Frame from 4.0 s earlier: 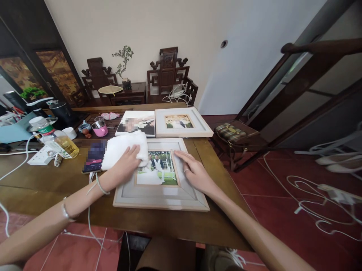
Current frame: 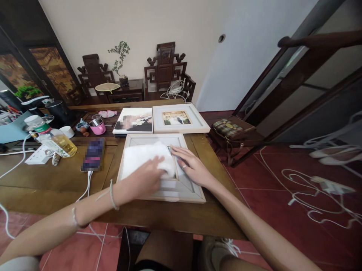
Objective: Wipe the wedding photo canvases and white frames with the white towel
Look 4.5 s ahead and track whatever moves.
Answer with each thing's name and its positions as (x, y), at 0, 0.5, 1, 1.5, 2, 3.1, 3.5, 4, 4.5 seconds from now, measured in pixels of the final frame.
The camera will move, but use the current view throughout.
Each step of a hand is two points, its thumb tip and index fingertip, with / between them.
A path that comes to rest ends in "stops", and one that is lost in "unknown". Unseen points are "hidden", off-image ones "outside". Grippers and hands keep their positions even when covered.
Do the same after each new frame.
white towel: (147, 162) (147, 182) (151, 148) (160, 174) (124, 175) (122, 180) (121, 181) (128, 141) (126, 177)
left hand: (157, 178)/(162, 177) (164, 205)/(164, 198) (158, 162)/(166, 159) (172, 195)/(175, 192) (134, 195)/(141, 198) unknown

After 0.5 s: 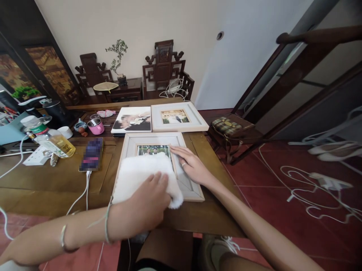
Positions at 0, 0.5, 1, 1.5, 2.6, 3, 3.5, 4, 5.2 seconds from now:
white towel: (146, 181) (149, 147) (159, 173) (123, 175) (121, 179) (120, 181) (126, 141) (125, 177) (143, 143)
left hand: (164, 204)/(164, 197) (157, 161)/(165, 158) (171, 194)/(174, 191) (133, 195)/(140, 197) unknown

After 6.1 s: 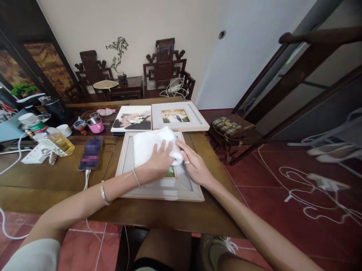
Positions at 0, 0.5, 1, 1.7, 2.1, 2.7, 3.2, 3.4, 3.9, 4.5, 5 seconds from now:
white towel: (156, 149) (153, 180) (142, 141) (120, 144) (124, 153) (123, 181) (127, 145) (122, 174) (126, 139) (135, 174) (134, 148)
left hand: (163, 163)/(170, 158) (166, 206)/(170, 200) (148, 154)/(158, 150) (126, 156)/(132, 161) (130, 167)/(138, 164) (130, 200)/(140, 198) (132, 161)/(139, 157) (131, 193)/(139, 190) (131, 154)/(140, 149) (137, 195)/(151, 191) (138, 162)/(146, 160)
right hand: (181, 153)/(173, 142) (177, 155)/(169, 148) (182, 162)/(169, 148) (183, 159)/(170, 149) (182, 158)/(172, 150) (180, 158)/(169, 150) (175, 158)/(166, 149) stops

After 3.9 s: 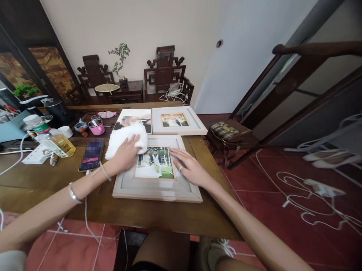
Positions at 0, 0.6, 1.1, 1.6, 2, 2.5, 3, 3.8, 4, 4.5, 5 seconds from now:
white towel: (127, 142) (134, 175) (134, 151) (135, 168) (142, 148) (146, 169) (148, 167) (122, 176) (106, 171) (158, 142) (130, 139)
left hand: (131, 156)/(140, 151) (137, 197)/(150, 193) (138, 164)/(145, 162) (141, 189)/(150, 181) (144, 164)/(155, 161) (154, 189)/(162, 181) (160, 187)/(164, 180) (129, 200)/(136, 199) (114, 190)/(121, 191) (159, 150)/(169, 149) (134, 149)/(141, 153)
right hand: (173, 161)/(166, 153) (173, 161)/(166, 152) (173, 161)/(166, 153) (174, 161)/(166, 152) (178, 162)/(166, 153) (175, 160)/(166, 152) (177, 161)/(166, 152) (179, 161)/(166, 152) (180, 162)/(167, 152) (181, 164)/(167, 153) (182, 165)/(166, 152)

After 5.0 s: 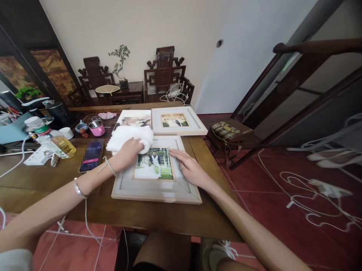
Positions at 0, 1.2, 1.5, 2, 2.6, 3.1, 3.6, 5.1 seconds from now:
white towel: (130, 140) (133, 183) (136, 169) (139, 164) (145, 151) (146, 180) (156, 156) (128, 185)
left hand: (135, 150)/(141, 153) (140, 210)/(151, 199) (140, 193)/(153, 181) (145, 185)/(155, 179) (150, 169)/(159, 163) (156, 205)/(163, 197) (163, 173)/(169, 171) (139, 209)/(145, 199)
right hand: (182, 165)/(167, 153) (182, 166)/(167, 153) (182, 166)/(167, 153) (182, 165)/(167, 153) (182, 165)/(167, 153) (181, 165)/(167, 153) (180, 157)/(170, 147) (182, 164)/(168, 152)

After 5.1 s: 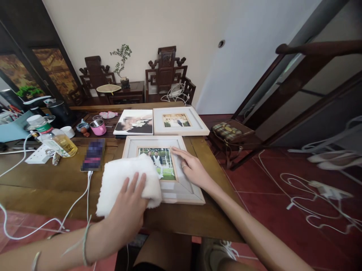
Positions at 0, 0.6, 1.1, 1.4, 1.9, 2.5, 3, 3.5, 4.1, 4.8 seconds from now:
white towel: (129, 184) (130, 164) (136, 157) (138, 150) (146, 169) (144, 187) (156, 141) (137, 138) (160, 181) (125, 139)
left hand: (140, 208)/(146, 198) (141, 177)/(146, 170) (144, 175)/(151, 168) (147, 166)/(154, 160) (154, 187)/(162, 180) (158, 211)/(162, 203) (158, 149)/(168, 149) (144, 147)/(146, 151) (170, 210)/(174, 202) (133, 150)/(137, 151)

